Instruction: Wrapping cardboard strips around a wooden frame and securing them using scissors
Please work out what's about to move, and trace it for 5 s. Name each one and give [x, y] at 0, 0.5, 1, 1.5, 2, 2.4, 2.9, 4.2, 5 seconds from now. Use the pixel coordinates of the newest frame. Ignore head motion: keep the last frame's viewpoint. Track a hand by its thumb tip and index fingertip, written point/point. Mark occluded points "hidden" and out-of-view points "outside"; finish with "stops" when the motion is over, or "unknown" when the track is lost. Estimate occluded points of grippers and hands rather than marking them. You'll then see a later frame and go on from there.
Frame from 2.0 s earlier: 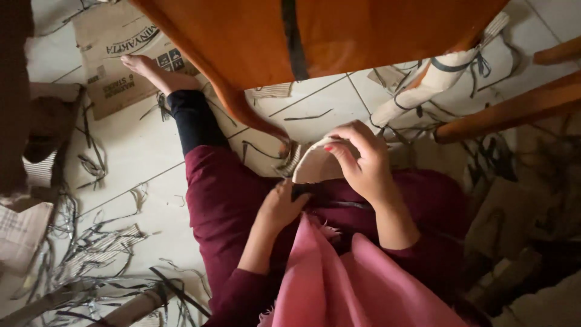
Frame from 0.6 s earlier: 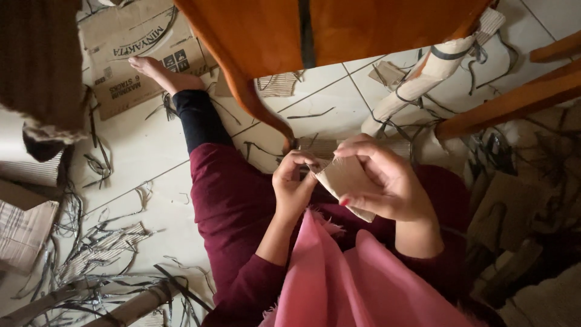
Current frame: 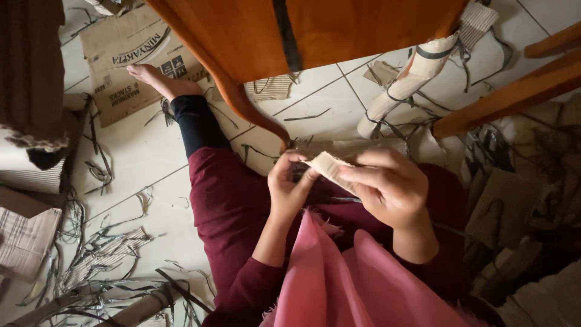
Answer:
corrugated cardboard strip: [332, 170] [329, 169] [321, 165] [307, 165] [293, 161] [306, 137] [312, 124] [311, 112] [284, 123]
left hand: [320, 168]/[306, 162] [332, 178]/[311, 168] [316, 172]/[296, 173] [296, 167]/[276, 174] [268, 150]/[261, 140] [307, 172]/[294, 159] [304, 181]/[292, 164] [287, 166]/[285, 149] [280, 163]/[275, 148]
right hand: [343, 172]/[342, 171] [342, 169]/[338, 171] [340, 168]/[352, 159] [317, 161]/[324, 160] [309, 155]/[315, 157] [321, 145]/[333, 148] [320, 145]/[329, 146] [313, 139]/[325, 142] [292, 132]/[298, 130]

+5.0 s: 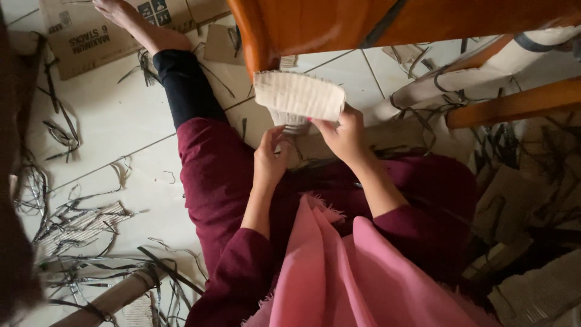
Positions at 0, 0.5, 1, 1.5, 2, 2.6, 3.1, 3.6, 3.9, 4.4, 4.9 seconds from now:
corrugated cardboard strip: [298, 100] [305, 92] [274, 99] [313, 77] [303, 85] [292, 94] [294, 99] [296, 97] [299, 96] [299, 96] [305, 97]
left hand: [286, 144]/[282, 127] [281, 145]/[277, 127] [279, 143]/[281, 129] [295, 142]/[294, 119] [288, 146]/[283, 123] [281, 146]/[278, 124] stops
right hand: [310, 113]/[316, 112] [307, 113]/[321, 109] [305, 123]/[309, 113] [309, 148]/[311, 142] [308, 148]/[305, 143] [307, 132]/[305, 131] [305, 165]/[310, 165] [311, 161]/[312, 158] [294, 171]/[295, 170] [301, 174]/[304, 177] [311, 156]/[308, 152]

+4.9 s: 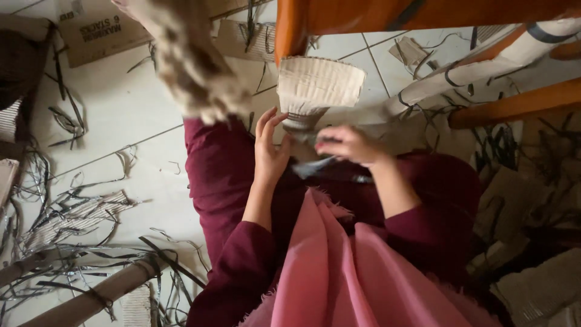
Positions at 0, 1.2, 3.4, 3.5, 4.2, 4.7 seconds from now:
corrugated cardboard strip: [316, 89] [301, 87] [328, 88] [323, 88] [314, 90] [282, 86]
dark gray plastic string: [313, 163] [361, 122] [268, 70] [254, 74] [301, 106] [282, 106]
left hand: [289, 136]/[286, 114] [298, 135]/[296, 116] [225, 76]/[262, 41] [226, 78]/[242, 44] [272, 134]/[293, 119] [309, 141]/[322, 124]
right hand: [318, 149]/[315, 144] [359, 129]/[366, 124] [353, 56]/[349, 60] [352, 57]/[354, 61] [325, 109]/[355, 103] [301, 146]/[310, 89]

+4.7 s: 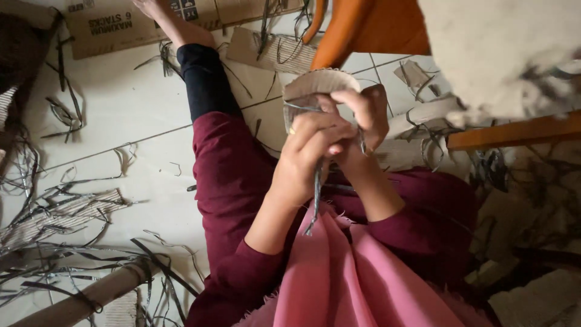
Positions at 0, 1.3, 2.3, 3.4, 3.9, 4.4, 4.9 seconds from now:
corrugated cardboard strip: [316, 93] [321, 81] [338, 80] [322, 68] [329, 72] [325, 80] [325, 80]
dark gray plastic string: [313, 112] [360, 98] [358, 137] [338, 129] [313, 145] [353, 146] [371, 129]
left hand: [343, 147]/[353, 131] [353, 104]/[359, 72] [346, 119]/[354, 74] [343, 103]/[356, 100] [342, 114]/[353, 118] [363, 154]/[365, 147] [316, 100]/[298, 73]
right hand: [328, 152]/[336, 98] [336, 143]/[327, 129] [371, 189]/[355, 186] [346, 72]/[348, 73] [348, 91]/[353, 77] [339, 110]/[328, 98] [347, 97]/[340, 102]

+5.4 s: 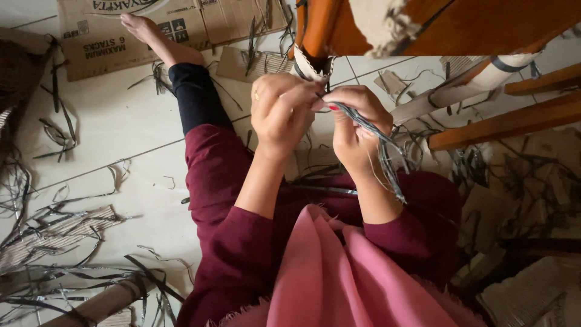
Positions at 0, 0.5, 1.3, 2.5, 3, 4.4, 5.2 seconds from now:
dark gray plastic string: [356, 116] [333, 114] [305, 108] [298, 89] [301, 76] [294, 85] [289, 84]
left hand: [318, 89]/[317, 91] [315, 96]/[316, 95] [325, 97]/[327, 88] [289, 84]/[270, 81] [298, 97]/[279, 76] [283, 96]/[295, 109] [267, 84]/[282, 103]
right hand: [336, 95]/[327, 102] [346, 99]/[330, 100] [326, 102]/[322, 87] [306, 98]/[311, 96] [309, 98]/[311, 100] [311, 93]/[309, 83] [321, 116]/[319, 125]

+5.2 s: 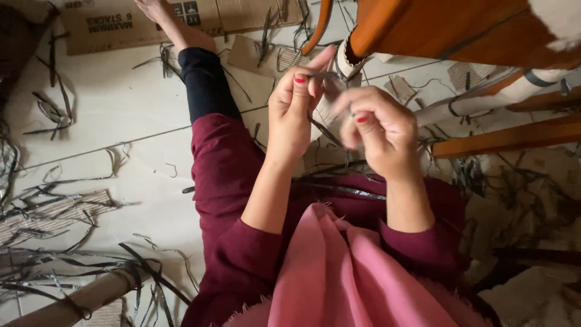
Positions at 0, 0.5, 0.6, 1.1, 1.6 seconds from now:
dark gray plastic string: [327, 77] [337, 71] [336, 72] [354, 71] [363, 79]
left hand: [302, 75]/[313, 96] [280, 76]/[299, 95] [279, 78]/[299, 98] [343, 81]/[339, 72] [350, 88]/[356, 81]
right hand: [362, 113]/[352, 121] [366, 81]/[367, 93] [365, 81]/[366, 92] [370, 83]/[369, 92] [381, 95]/[375, 99]

